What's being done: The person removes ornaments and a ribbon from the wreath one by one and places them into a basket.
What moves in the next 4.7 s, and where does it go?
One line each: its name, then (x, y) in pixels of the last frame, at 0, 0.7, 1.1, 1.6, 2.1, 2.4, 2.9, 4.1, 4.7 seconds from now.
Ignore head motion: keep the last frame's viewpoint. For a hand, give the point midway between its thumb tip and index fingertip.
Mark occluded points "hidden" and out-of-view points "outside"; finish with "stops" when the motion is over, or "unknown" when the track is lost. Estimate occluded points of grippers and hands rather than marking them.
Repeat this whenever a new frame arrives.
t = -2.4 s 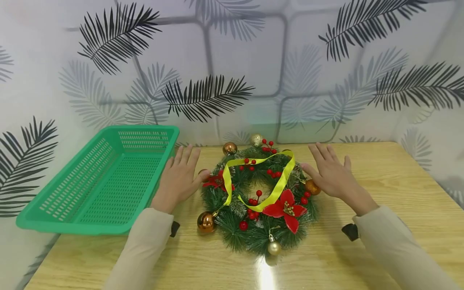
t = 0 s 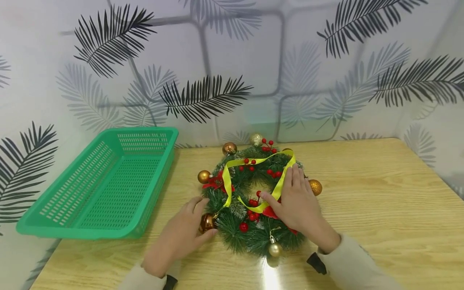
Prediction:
shiny copper ball ornament: (207, 223) (207, 223) (206, 218) (205, 209) (208, 203) (204, 200) (197, 192) (147, 170) (131, 175)
left hand: (216, 208) (216, 214) (213, 212) (212, 204) (217, 198) (212, 195) (206, 188) (159, 167) (144, 171)

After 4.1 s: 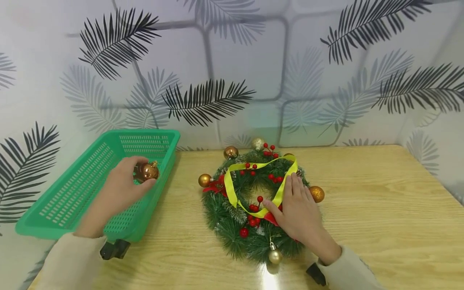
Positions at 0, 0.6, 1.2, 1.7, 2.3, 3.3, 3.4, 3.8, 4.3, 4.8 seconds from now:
shiny copper ball ornament: (148, 172) (131, 177) (129, 185) (130, 189) (143, 193) stops
left hand: (160, 169) (145, 173) (142, 181) (143, 185) (146, 186) (173, 173) (179, 173) (193, 174) (201, 176) (208, 181)

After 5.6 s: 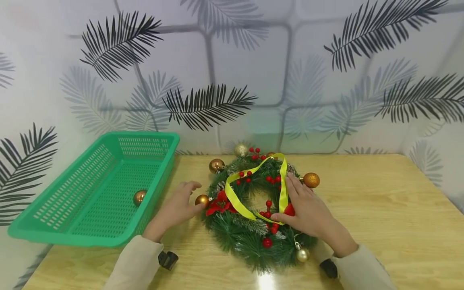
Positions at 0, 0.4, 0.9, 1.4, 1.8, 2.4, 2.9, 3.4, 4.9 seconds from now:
green Christmas wreath: (260, 209) (260, 209) (260, 210) (260, 210) (260, 210) (260, 210) (259, 209) (257, 209) (253, 204)
small amber-gold ball ornament: (202, 201) (201, 202) (201, 203) (201, 201) (202, 199) (202, 193) (202, 188) (192, 184) (135, 181)
left hand: (207, 191) (209, 195) (210, 197) (210, 197) (211, 196) (211, 190) (209, 185) (201, 181) (151, 177)
right hand: (276, 192) (276, 191) (276, 189) (285, 187) (279, 194) (277, 195) (275, 196) (273, 196) unknown

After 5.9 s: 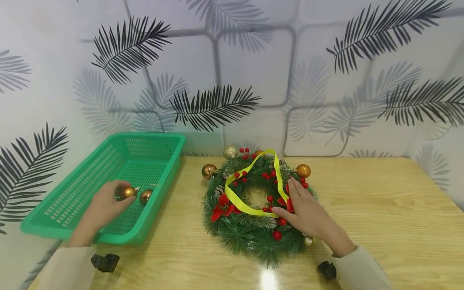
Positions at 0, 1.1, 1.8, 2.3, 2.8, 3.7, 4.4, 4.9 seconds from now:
small amber-gold ball ornament: (128, 193) (144, 217) stops
shiny copper ball ornament: (210, 172) (210, 172) (210, 172) (210, 172) (210, 172) (215, 170) (207, 177) (205, 182)
left hand: (143, 188) (148, 186) (156, 179) (170, 174) (190, 175) (211, 170) (209, 172) (210, 174)
right hand: (279, 189) (279, 183) (282, 183) (280, 181) (281, 184) (281, 185) (282, 182) (283, 180)

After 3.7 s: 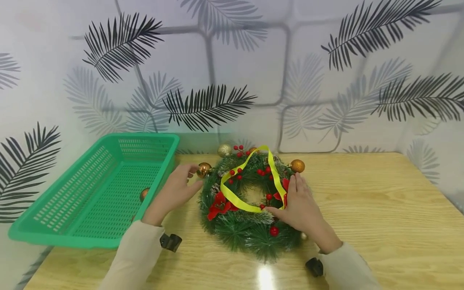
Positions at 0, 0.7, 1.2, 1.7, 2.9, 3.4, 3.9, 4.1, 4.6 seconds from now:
shiny copper ball ornament: (204, 170) (198, 177) (197, 183) (197, 182) (198, 182) (197, 180) (199, 175) (200, 174) (202, 173)
right hand: (277, 187) (278, 184) (279, 182) (279, 177) (278, 184) stops

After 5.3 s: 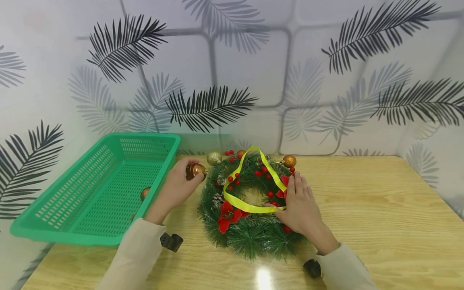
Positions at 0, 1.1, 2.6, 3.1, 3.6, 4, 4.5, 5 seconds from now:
shiny copper ball ornament: (196, 171) (173, 166) (138, 171) (132, 164) (124, 160) (122, 158) (130, 169) (136, 181)
left hand: (205, 166) (185, 161) (151, 163) (147, 156) (139, 153) (138, 150) (145, 164) (148, 165)

